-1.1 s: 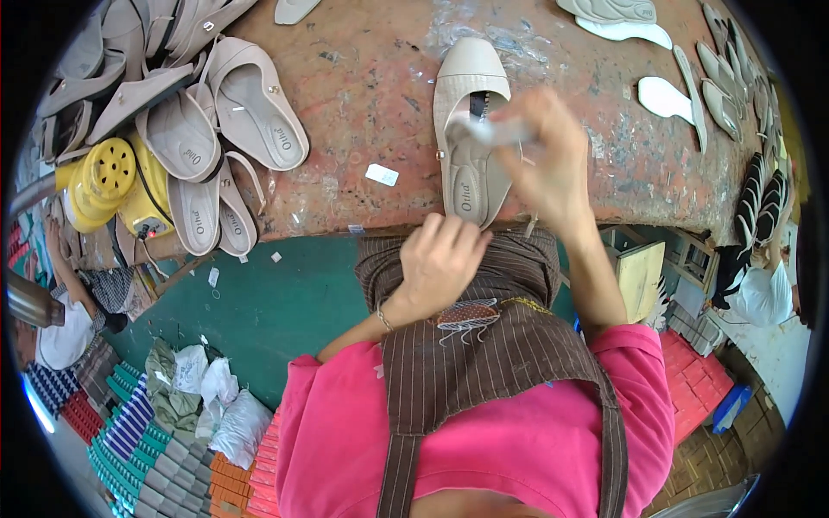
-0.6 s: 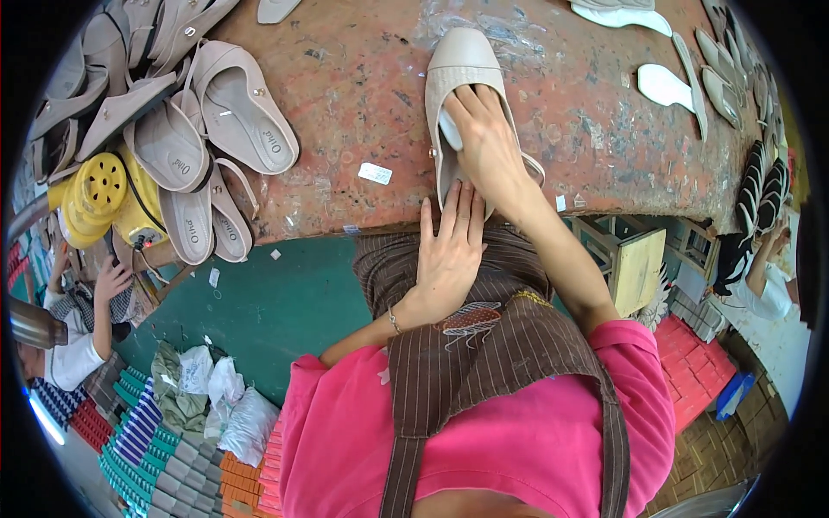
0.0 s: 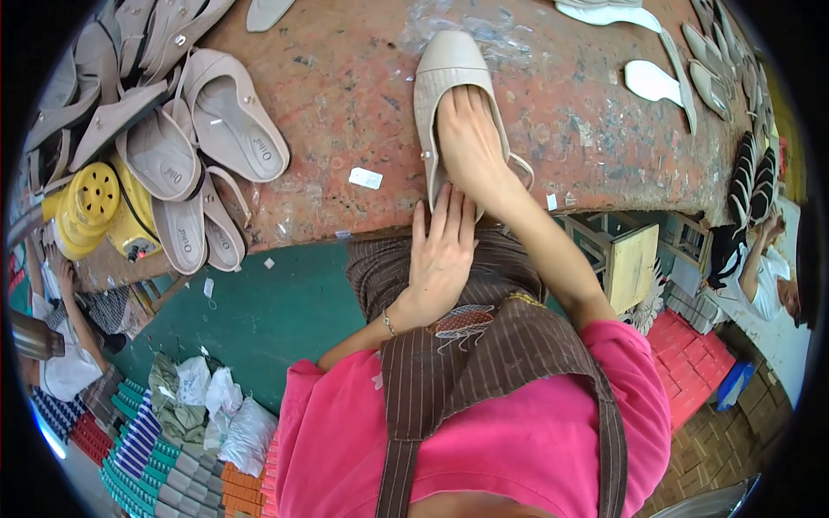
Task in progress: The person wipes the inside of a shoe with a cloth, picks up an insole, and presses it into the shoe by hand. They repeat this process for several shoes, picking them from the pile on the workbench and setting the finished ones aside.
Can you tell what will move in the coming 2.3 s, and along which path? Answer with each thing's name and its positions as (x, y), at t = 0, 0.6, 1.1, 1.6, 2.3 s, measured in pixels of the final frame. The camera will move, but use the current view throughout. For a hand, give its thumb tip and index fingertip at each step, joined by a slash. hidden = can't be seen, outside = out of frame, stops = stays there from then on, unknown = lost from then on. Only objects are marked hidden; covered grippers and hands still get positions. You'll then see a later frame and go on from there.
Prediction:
beige slingback shoe: (456, 119) (432, 97) hidden hidden hidden
beige insole with logo: (439, 135) (433, 113) hidden hidden hidden
beige padded insole: outside outside (567, 22) (606, 66) (636, 73)
white-backed insole: (611, 14) (611, 14) (605, 17) (617, 90) (582, 29)
left hand: (470, 242)/(467, 206) (436, 188)/(428, 184) unknown
right hand: (450, 137)/(446, 107) (553, 47)/(548, 48) (582, 5)/(613, 21) (608, 67)/(607, 61) (627, 56)/(610, 33)

